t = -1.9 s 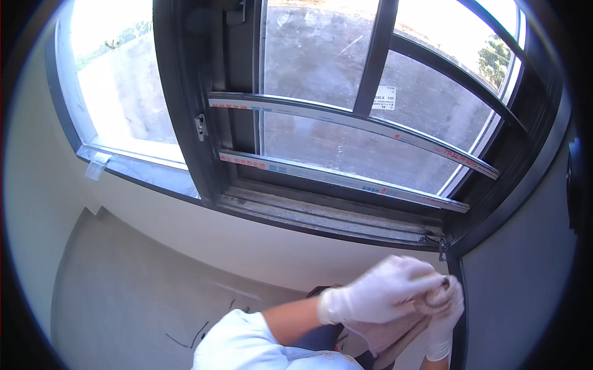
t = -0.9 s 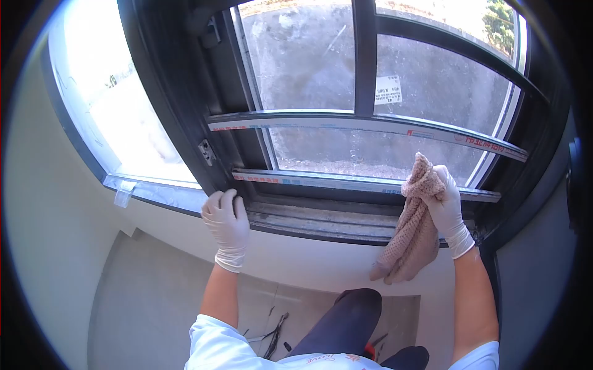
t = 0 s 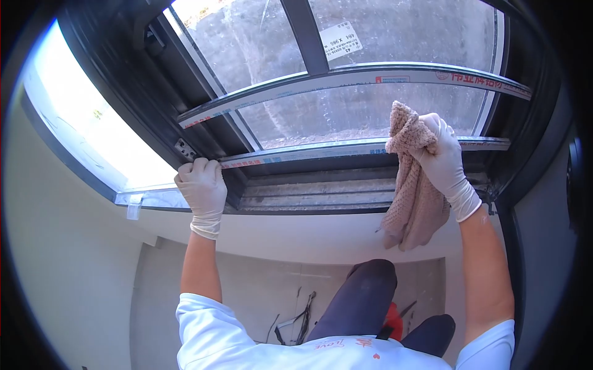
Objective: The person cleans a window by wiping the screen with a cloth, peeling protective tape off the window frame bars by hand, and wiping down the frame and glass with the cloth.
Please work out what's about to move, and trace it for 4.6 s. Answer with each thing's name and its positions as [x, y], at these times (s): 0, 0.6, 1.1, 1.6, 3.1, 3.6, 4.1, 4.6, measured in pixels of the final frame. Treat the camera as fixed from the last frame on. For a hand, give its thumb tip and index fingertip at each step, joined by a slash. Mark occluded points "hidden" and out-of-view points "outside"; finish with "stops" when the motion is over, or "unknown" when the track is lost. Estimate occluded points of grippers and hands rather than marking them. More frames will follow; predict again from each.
pinkish-beige cloth: [412, 180] [413, 181] [413, 182] [413, 181] [435, 244] [436, 247] [467, 305] [444, 323]
printed protective tape strip: [359, 150] [359, 150] [359, 150] [359, 150] [416, 190] [429, 191] [468, 276] [422, 312]
left hand: [218, 166]/[216, 164] [220, 170]/[218, 163] [224, 172]/[222, 174] [241, 172]/[220, 173] [361, 332]/[358, 328] [363, 331]/[360, 327] [360, 293]/[355, 287] [337, 253]/[333, 256]
right hand: [407, 144]/[417, 124] [406, 144]/[415, 124] [405, 145]/[414, 126] [405, 147]/[413, 126] [437, 209]/[432, 195] [442, 226]/[441, 216] [467, 304]/[475, 300] [444, 324]/[451, 311]

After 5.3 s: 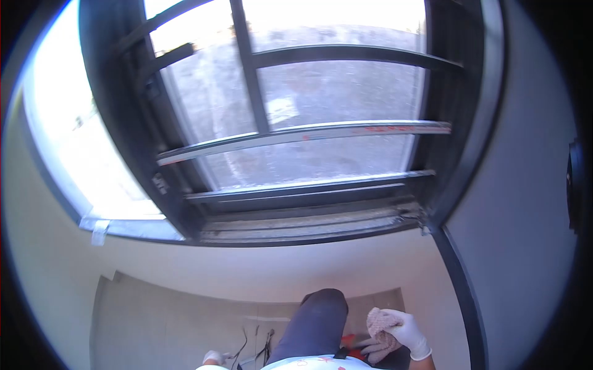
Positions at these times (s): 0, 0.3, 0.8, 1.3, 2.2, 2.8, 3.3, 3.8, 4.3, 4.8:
pinkish-beige cloth: [380, 333] [375, 330] [375, 334] [373, 334] [369, 333] [366, 331] [369, 334] [372, 340] [379, 347] [386, 355]
left hand: [229, 356]/[223, 357] [234, 313]/[226, 309] [173, 187]/[158, 173] [163, 166]/[155, 161] [163, 166]/[155, 160] [161, 167]/[155, 161] [161, 167]/[156, 163] [158, 167]/[156, 164] [373, 165]/[378, 146] [447, 136]/[451, 130]
right hand: [381, 326]/[382, 312] [377, 324]/[377, 312] [376, 328]/[373, 318] [377, 331]/[373, 320] [371, 331]/[367, 324] [373, 333]/[368, 325] [374, 336]/[370, 328] [372, 340]/[374, 325] [381, 346]/[382, 330] [389, 357]/[392, 342]

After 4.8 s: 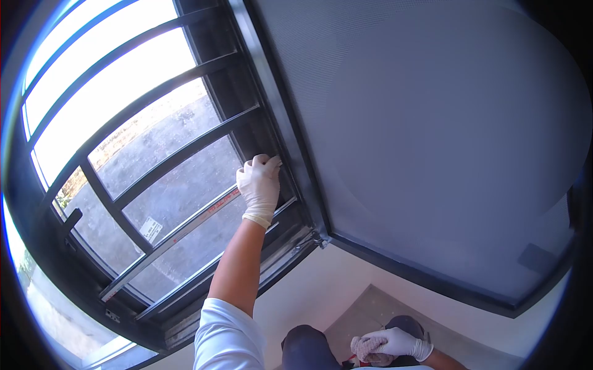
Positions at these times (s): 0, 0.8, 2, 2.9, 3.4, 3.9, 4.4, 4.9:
pinkish-beige cloth: [368, 350] [367, 347] [357, 351] [353, 350] [356, 351] [357, 352] [359, 347] [302, 269]
left hand: [277, 168]/[278, 161] [275, 169]/[281, 162] [272, 167]/[271, 167] [277, 164]/[272, 165] [278, 162]/[273, 162] [279, 162]/[273, 161] [273, 168]/[277, 160] [244, 236]/[235, 226]
right hand: [372, 349]/[364, 337] [369, 347]/[363, 335] [362, 350]/[357, 342] [356, 353]/[349, 341] [360, 352]/[351, 341] [362, 354]/[353, 343] [359, 345]/[354, 333] [309, 231]/[307, 211]

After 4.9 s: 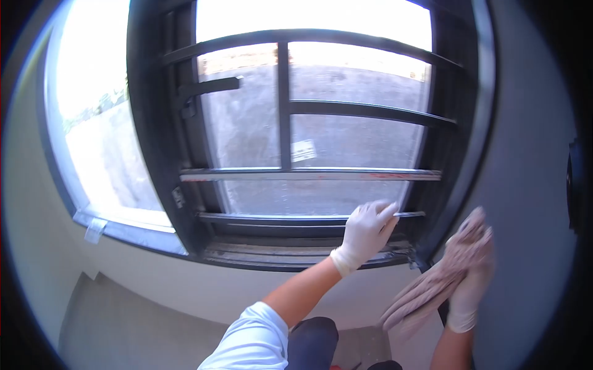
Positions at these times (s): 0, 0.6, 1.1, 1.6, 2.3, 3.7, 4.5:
pinkish-beige cloth: [439, 276] [371, 194] [379, 192] [380, 191] [382, 194] [365, 194] [371, 191]
printed protective tape strip: [310, 175] [310, 175] [310, 175] [310, 175] [310, 175] [296, 168] [296, 174]
left hand: [392, 218]/[394, 205] [181, 198]/[174, 192] [187, 192]/[190, 187] [187, 185]/[185, 179] [182, 179]/[184, 180] [191, 185]/[187, 190] [215, 201]/[219, 201]
right hand: [474, 249]/[469, 233] [393, 108]/[392, 100] [402, 107]/[400, 98] [403, 106]/[403, 98] [403, 104]/[403, 97] [379, 105]/[387, 96] [377, 107]/[386, 100]

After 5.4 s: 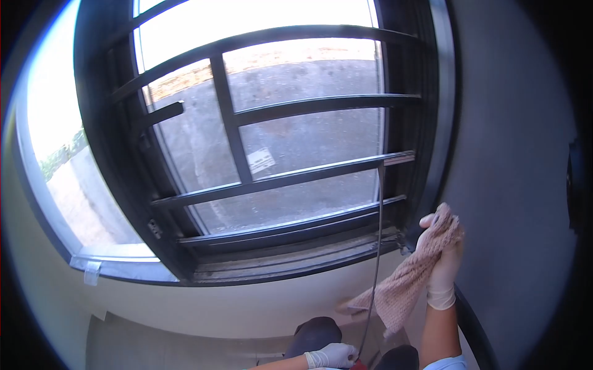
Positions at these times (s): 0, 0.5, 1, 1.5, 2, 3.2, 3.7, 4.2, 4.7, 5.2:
pinkish-beige cloth: [410, 276] [392, 288] [397, 304] [383, 327] [368, 323] [357, 320] [358, 299] [383, 75] outside hidden
printed protective tape strip: [378, 254] [382, 265] [400, 276] [361, 311] [224, 342] hidden hidden hidden hidden hidden
left hand: [354, 364]/[351, 360] [351, 369]/[348, 366] [331, 356]/[330, 353] [227, 312]/[226, 315] [141, 342]/[144, 345] outside [295, 334]/[287, 320] [380, 175]/[387, 174] outside outside
right hand: [452, 226]/[432, 221] [389, 267]/[388, 257] [405, 282]/[403, 276] [385, 312]/[384, 302] [379, 306]/[376, 299] [360, 303]/[364, 303] [385, 287]/[393, 276] [418, 75]/[397, 67] [487, 1]/[443, 31] unknown

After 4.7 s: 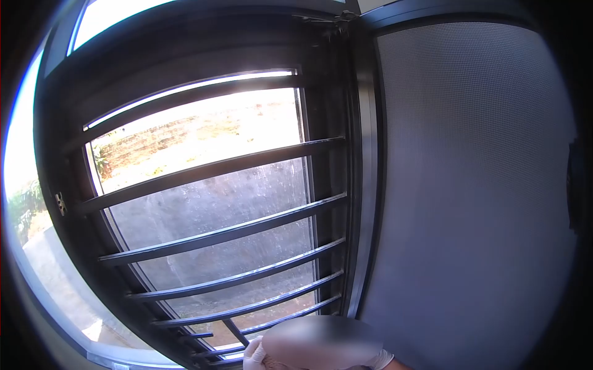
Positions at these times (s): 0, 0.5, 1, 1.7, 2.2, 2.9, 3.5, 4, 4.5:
pinkish-beige cloth: [296, 353] [338, 316] [322, 186] [325, 204] [271, 144] [146, 165] [175, 195] [283, 177] [285, 140]
left hand: [262, 341]/[275, 338] [262, 326]/[256, 313] [188, 234]/[182, 228] [186, 232]/[180, 230] [190, 227]/[177, 230] [197, 226]/[182, 217] [194, 236]/[187, 224] [183, 229]/[180, 234] [188, 226]/[182, 232]
right hand: [337, 368]/[323, 360] [370, 310]/[335, 296] [310, 118]/[322, 107] [322, 128]/[329, 130] [230, 82]/[239, 73] [91, 152]/[92, 147] [126, 174]/[139, 152] [258, 130]/[263, 106] [245, 73]/[251, 72]

